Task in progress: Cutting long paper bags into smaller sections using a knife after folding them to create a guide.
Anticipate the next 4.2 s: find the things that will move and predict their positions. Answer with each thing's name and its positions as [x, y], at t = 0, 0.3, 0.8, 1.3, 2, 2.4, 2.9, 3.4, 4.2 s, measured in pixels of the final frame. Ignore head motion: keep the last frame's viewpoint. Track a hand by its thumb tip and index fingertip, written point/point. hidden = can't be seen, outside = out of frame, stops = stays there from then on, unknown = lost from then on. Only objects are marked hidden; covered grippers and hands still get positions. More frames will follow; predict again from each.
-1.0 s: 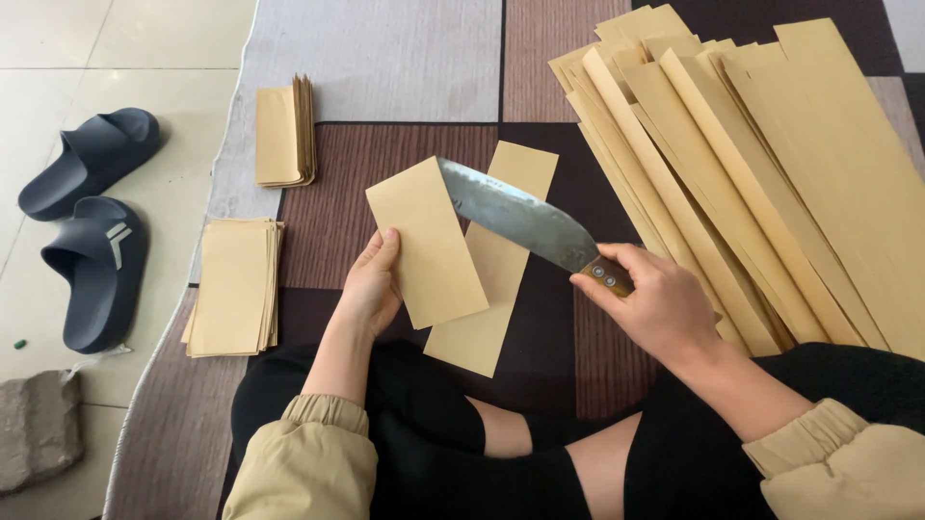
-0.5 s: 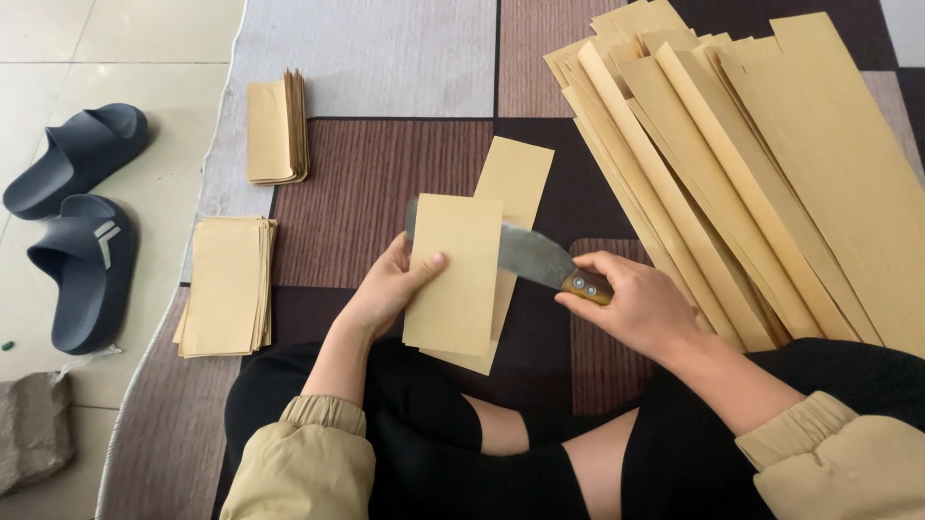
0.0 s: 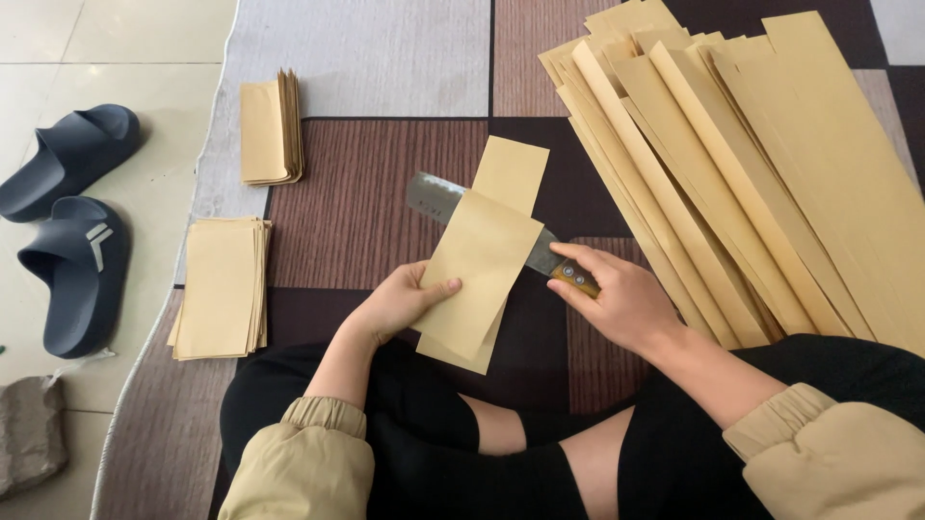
cleaver knife with wooden handle: [532, 246] [545, 246] [545, 251] [544, 250] [540, 253] [537, 252] [548, 213] [619, 162] [576, 221]
folded tan paper piece: [478, 273] [483, 264] [491, 269] [490, 267] [486, 267] [483, 271] [480, 238] [478, 248] [479, 227]
left hand: [467, 281]/[460, 281] [453, 280]/[446, 274] [456, 289]/[447, 295] [446, 288]/[441, 289] [446, 293]/[440, 296] [446, 298]/[441, 301] [432, 276]/[430, 274] [428, 286]/[426, 283] [426, 271]/[425, 270]
right hand: [555, 285]/[552, 247] [559, 280]/[561, 245] [555, 277]/[557, 254] [557, 272]/[553, 256] [554, 277]/[552, 262] [552, 274]/[549, 260] [564, 243]/[558, 212] [623, 201]/[626, 184] [517, 246]/[523, 249]

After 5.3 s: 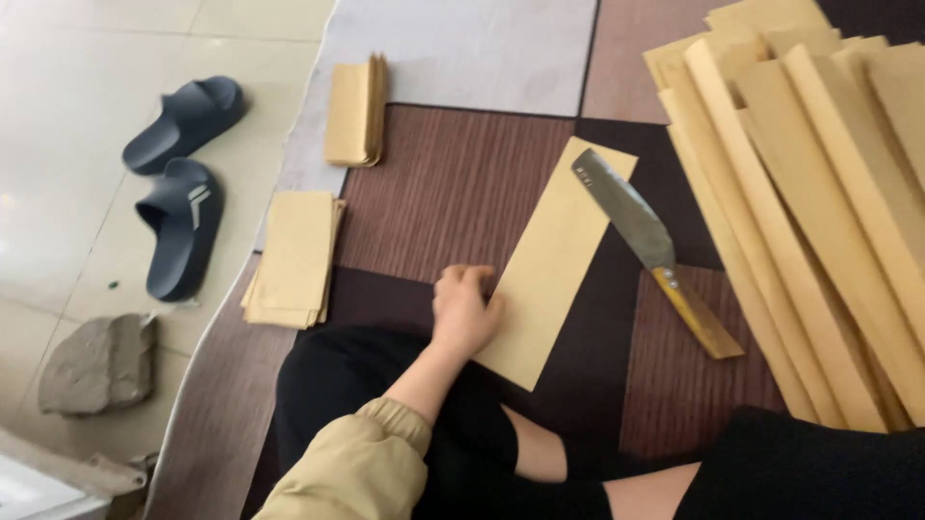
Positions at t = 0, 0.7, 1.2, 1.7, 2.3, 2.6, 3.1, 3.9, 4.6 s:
cleaver knife with wooden handle: [652, 248] [652, 248] [651, 259] [662, 265] stops
long tan paper strip: [554, 264] [554, 264] [565, 278] [568, 320] [544, 278] [546, 296] [533, 303] [548, 338] [542, 334]
left hand: [498, 302]/[489, 277] [503, 320]/[483, 311] [523, 325]/[510, 335] [532, 349]/[521, 366] [499, 287]/[514, 301] [519, 311]/[491, 306] [522, 289]/[507, 321] [551, 316]/[547, 319] [543, 312]/[545, 312]

